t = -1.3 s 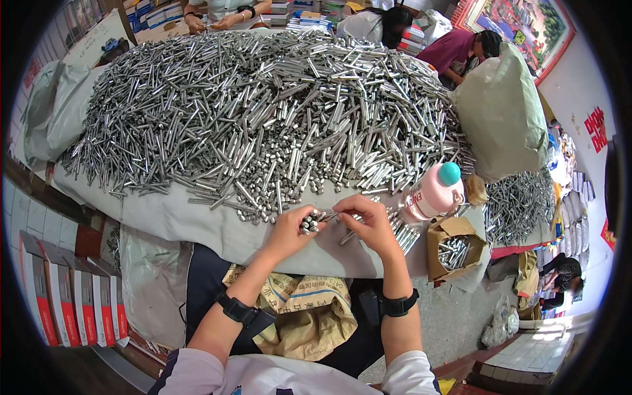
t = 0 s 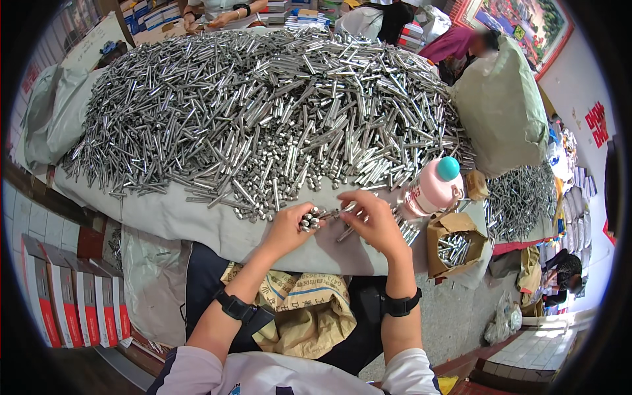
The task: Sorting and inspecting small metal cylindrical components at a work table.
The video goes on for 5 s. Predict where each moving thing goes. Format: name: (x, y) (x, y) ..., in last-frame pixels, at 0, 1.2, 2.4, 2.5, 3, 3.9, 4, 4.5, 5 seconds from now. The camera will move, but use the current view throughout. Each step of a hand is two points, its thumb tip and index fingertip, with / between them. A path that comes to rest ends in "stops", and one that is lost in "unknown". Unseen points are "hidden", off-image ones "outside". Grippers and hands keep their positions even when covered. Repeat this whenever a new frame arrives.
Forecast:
right hand: (341, 211)/(349, 214) (334, 215)/(335, 205) (341, 209)/(331, 199) (337, 213)/(327, 199) (333, 218)/(325, 207) (330, 217)/(324, 206) (331, 216)/(325, 206) (330, 216)/(339, 216) (328, 217)/(332, 211)

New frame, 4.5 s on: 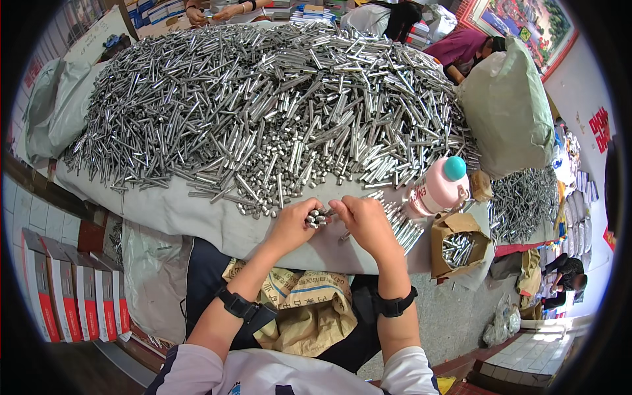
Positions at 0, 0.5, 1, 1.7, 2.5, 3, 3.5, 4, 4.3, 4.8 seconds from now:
left hand: (318, 222)/(319, 212) (323, 225)/(318, 212) (319, 224)/(319, 211) (322, 224)/(318, 212) (321, 225)/(321, 211) (328, 224)/(318, 211) (319, 223)/(314, 203) stops
right hand: (335, 213)/(343, 214) (333, 215)/(337, 209) (337, 210)/(342, 206) (332, 216)/(335, 211) (333, 216)/(333, 209) (325, 188)/(319, 182) (319, 192)/(319, 187) (332, 204)/(323, 199) (332, 208)/(325, 199) (330, 207)/(334, 201)

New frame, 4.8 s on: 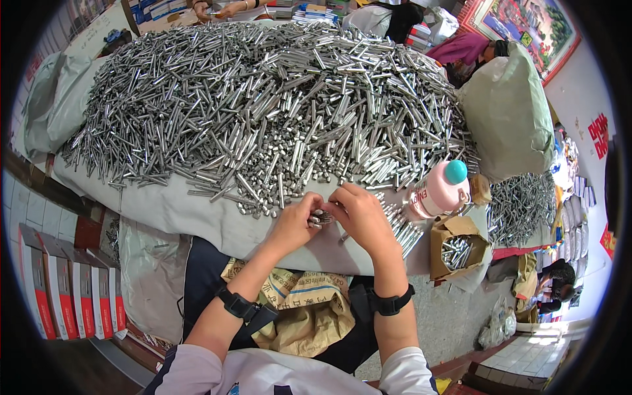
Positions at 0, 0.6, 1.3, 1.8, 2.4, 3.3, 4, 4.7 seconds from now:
left hand: (324, 225)/(318, 202) (314, 223)/(313, 206) (314, 221)/(315, 207) (314, 223)/(315, 207) (313, 222)/(315, 208) (328, 223)/(319, 206) (329, 221)/(316, 215) (319, 223)/(313, 215)
right hand: (330, 208)/(334, 202) (332, 207)/(334, 200) (340, 202)/(350, 205) (336, 203)/(338, 200) (341, 202)/(341, 194) (328, 200)/(334, 198) (329, 186)/(327, 177) (337, 210)/(340, 203)

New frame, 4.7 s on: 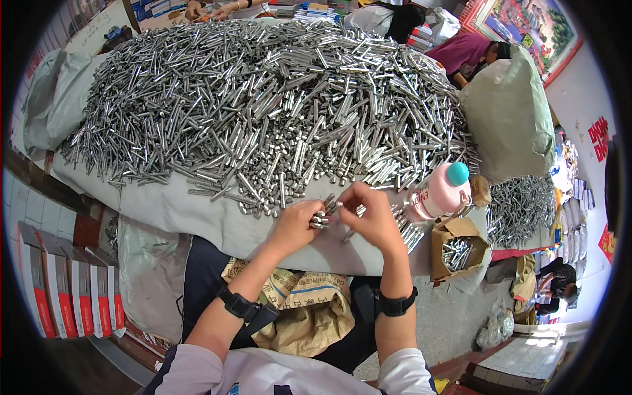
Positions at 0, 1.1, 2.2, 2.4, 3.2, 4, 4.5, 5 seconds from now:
right hand: (341, 211)/(344, 204) (334, 231)/(331, 220) (332, 227)/(340, 226) (328, 230)/(334, 227) (325, 230)/(330, 221) (328, 231)/(332, 223) (328, 226)/(328, 216) (336, 188)/(337, 178)

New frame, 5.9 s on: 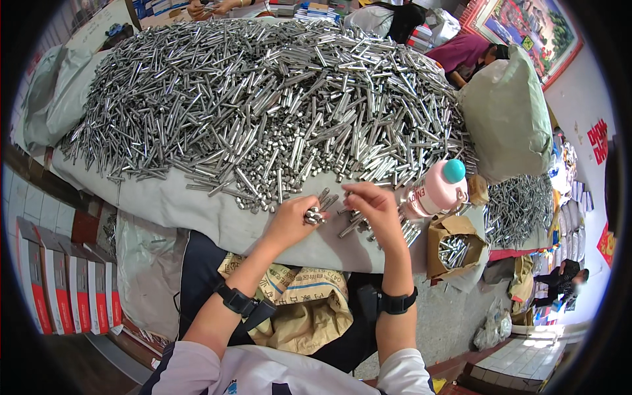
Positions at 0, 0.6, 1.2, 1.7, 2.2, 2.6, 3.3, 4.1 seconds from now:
left hand: (328, 216)/(311, 213) (316, 223)/(313, 208) (321, 222)/(315, 209) stops
right hand: (349, 200)/(343, 185) (326, 221)/(322, 214) (321, 224)/(327, 215) (326, 218)/(338, 216) (323, 218)/(336, 218) (327, 221)/(333, 216) (320, 225)/(325, 219) (323, 220)/(330, 216)

